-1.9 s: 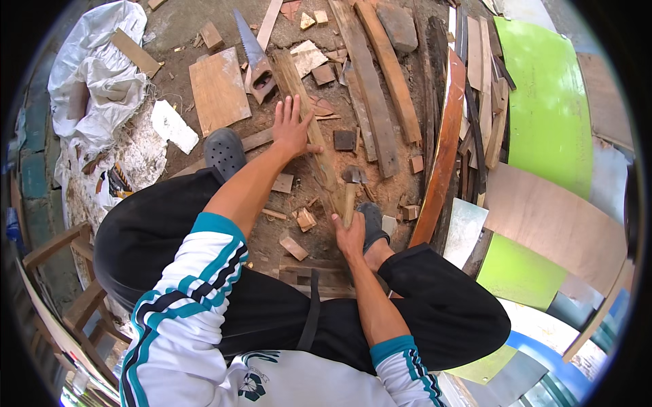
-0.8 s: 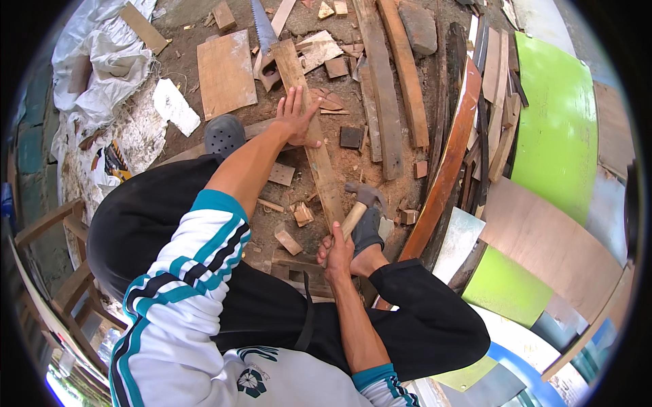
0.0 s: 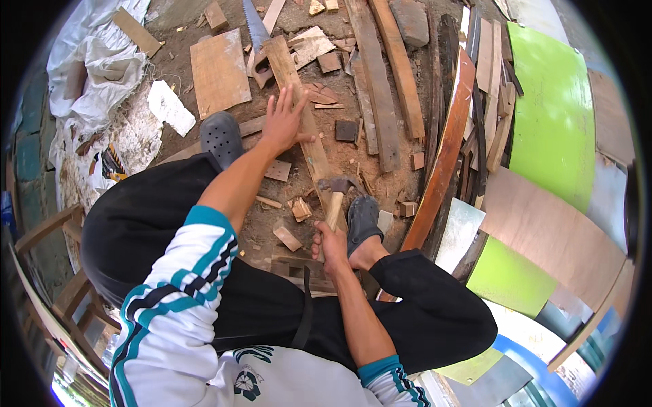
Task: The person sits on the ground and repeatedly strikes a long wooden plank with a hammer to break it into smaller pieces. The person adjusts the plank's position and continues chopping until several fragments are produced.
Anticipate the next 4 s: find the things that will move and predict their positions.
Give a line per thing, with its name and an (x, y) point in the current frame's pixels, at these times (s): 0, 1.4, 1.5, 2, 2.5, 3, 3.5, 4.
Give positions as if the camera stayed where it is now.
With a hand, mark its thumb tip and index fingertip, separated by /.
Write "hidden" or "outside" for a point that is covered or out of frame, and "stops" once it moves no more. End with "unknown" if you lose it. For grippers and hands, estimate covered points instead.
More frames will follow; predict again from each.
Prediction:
claw hammer with wooden handle: (335, 205) (352, 194) (323, 191) (309, 201) (344, 194) (339, 202) (342, 189) (358, 185)
left hand: (313, 139)/(300, 96) (302, 132)/(306, 106) (302, 131)/(307, 107) (301, 130)/(308, 106) (303, 132)/(306, 106) (305, 167)/(307, 185) (287, 153)/(286, 161) (283, 141)/(307, 121)
right hand: (317, 223)/(317, 228) (322, 208)/(322, 213) (308, 212)/(311, 216) (302, 223)/(303, 228) (322, 214)/(322, 218) (322, 220)/(322, 224) (324, 210)/(325, 215) (330, 203)/(329, 208)

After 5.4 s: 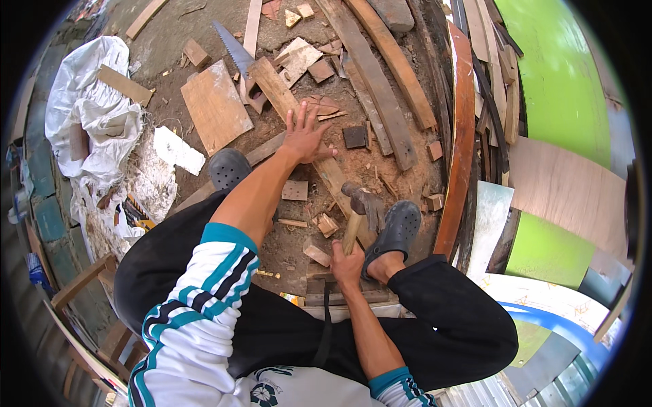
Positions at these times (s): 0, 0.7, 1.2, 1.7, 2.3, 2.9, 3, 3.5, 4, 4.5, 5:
claw hammer with wooden handle: (354, 222) (364, 212) (363, 212) (336, 217) (351, 219) (347, 220) (362, 218) (373, 205) (369, 184) (368, 195) (369, 191)
long wooden plank: (325, 165) (319, 155) (319, 155) (323, 161) (323, 161) (321, 164) (322, 163) (322, 163) (309, 171) (306, 162) (309, 165)
left hand: (336, 152)/(328, 121) (320, 193)/(319, 201) (316, 184)/(318, 190) (296, 148)/(308, 122) (296, 152)/(311, 125) (306, 150)/(305, 133) (315, 163)/(308, 162) (324, 197)/(319, 199) (312, 177)/(310, 179) (312, 173)/(290, 165) (302, 205)/(303, 188)
right hand: (335, 242)/(336, 247) (344, 230)/(343, 234) (344, 232)/(345, 236) (322, 238)/(323, 243) (328, 235)/(328, 242) (332, 238)/(333, 244) (342, 235)/(342, 240) (353, 223)/(363, 225) (356, 209)/(371, 207) (355, 215)/(367, 219) (357, 210)/(371, 212)

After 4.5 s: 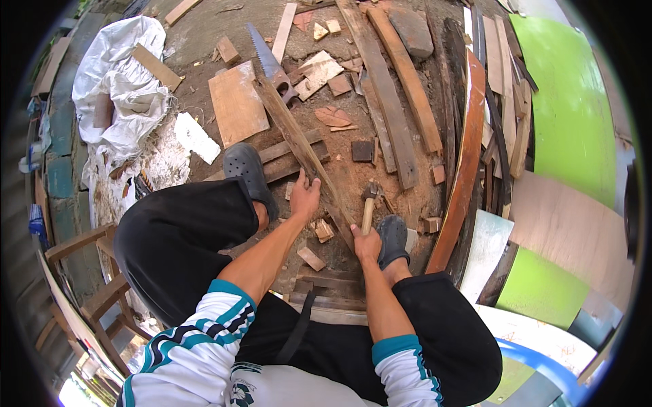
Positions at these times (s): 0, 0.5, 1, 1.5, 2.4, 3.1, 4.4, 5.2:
claw hammer with wooden handle: (369, 210) (370, 206) (389, 212) (386, 242) (374, 219) (369, 215) (352, 214) (331, 223)
small rectangular wooden block: (312, 258) (312, 258) (319, 261) (332, 229) (330, 232) (330, 232) hidden hidden
left hand: (318, 179)/(299, 169) (304, 209)/(308, 193) (312, 254)/(314, 240) (340, 227)/(331, 209) (348, 225)/(333, 201) (345, 227)/(326, 202) (340, 220)/(331, 199) (340, 228)/(324, 191)
right hand: (353, 226)/(364, 232) (355, 222)/(369, 227) (392, 236)/(408, 241) (396, 260)/(399, 250) (354, 208)/(367, 212) (367, 169)/(374, 195) (323, 151)/(342, 171) (308, 190)/(318, 203)

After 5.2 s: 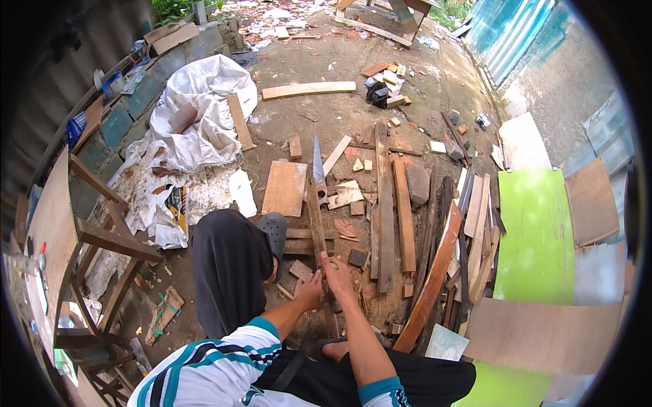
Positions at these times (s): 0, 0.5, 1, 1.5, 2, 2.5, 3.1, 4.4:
claw hammer with wooden handle: (328, 285) (329, 287) (330, 294) (331, 293) (351, 318) (379, 327) (363, 334) (366, 327)
left hand: (322, 308)/(320, 277) (318, 307)/(321, 276) (308, 293)/(321, 275) (308, 287)/(324, 275) (326, 275)/(324, 267) (358, 291)/(353, 298) (319, 293)/(313, 288) (334, 305)/(341, 294)
right hand: (324, 256)/(323, 270) (328, 264)/(325, 272) (331, 271)/(328, 281) (336, 283)/(334, 295) (383, 319)/(374, 332) (423, 333)/(412, 347) (386, 321)/(379, 332) (387, 320)/(380, 328)

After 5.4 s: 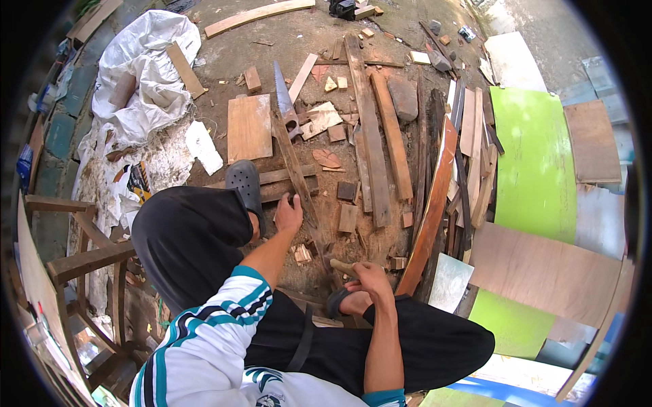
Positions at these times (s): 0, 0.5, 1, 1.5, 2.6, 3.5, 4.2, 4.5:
claw hammer with wooden handle: (341, 266) (337, 278) (335, 276) (346, 264) (340, 234) (341, 231) (339, 233) (344, 238)
long wooden plank: (307, 201) (302, 202) (302, 203) (298, 213) (298, 208) (301, 209) (303, 210) (307, 219)
left hand: (296, 195)/(285, 194) (308, 179)/(275, 174) (309, 187)/(287, 200) (306, 194)/(274, 198) (308, 198)/(285, 180) unknown
right hand: (352, 263)/(349, 268) (332, 287)/(335, 273) (332, 286)/(334, 271) (338, 273)/(343, 268) (329, 246)/(331, 249) (333, 239)/(336, 242) (333, 246)/(335, 252) (333, 251)/(335, 257)

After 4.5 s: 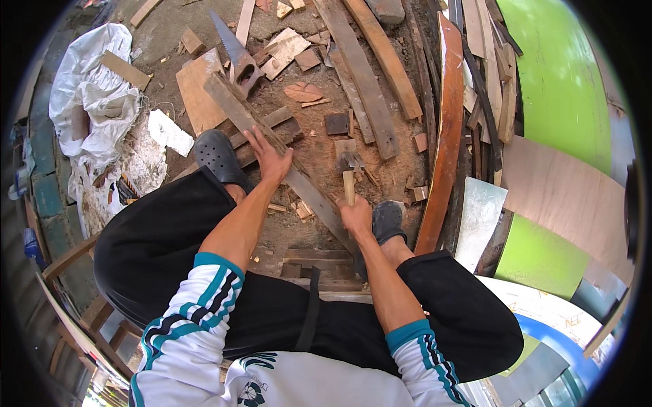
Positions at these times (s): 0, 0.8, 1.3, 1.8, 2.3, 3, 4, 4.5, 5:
claw hammer with wooden handle: (349, 182) (332, 196) (353, 189) (341, 207) (353, 197) (324, 199) (316, 215) (300, 196) (299, 203)
long wooden plank: (294, 176) (292, 157) (299, 150) (302, 146) (308, 147) (304, 140) (305, 147) stops
left hand: (291, 148)/(253, 125) (295, 129)/(249, 123) (298, 138)/(280, 104) (291, 161)/(313, 132) (291, 153)/(314, 125) (294, 155)/(316, 128) stops
right hand: (339, 201)/(344, 206) (326, 214)/(338, 203) (337, 203)/(348, 202) (330, 220)/(342, 215) (338, 213)/(346, 215) (316, 217)/(321, 218) (320, 233)/(328, 229) (308, 216)/(317, 211) (308, 217)/(317, 212)

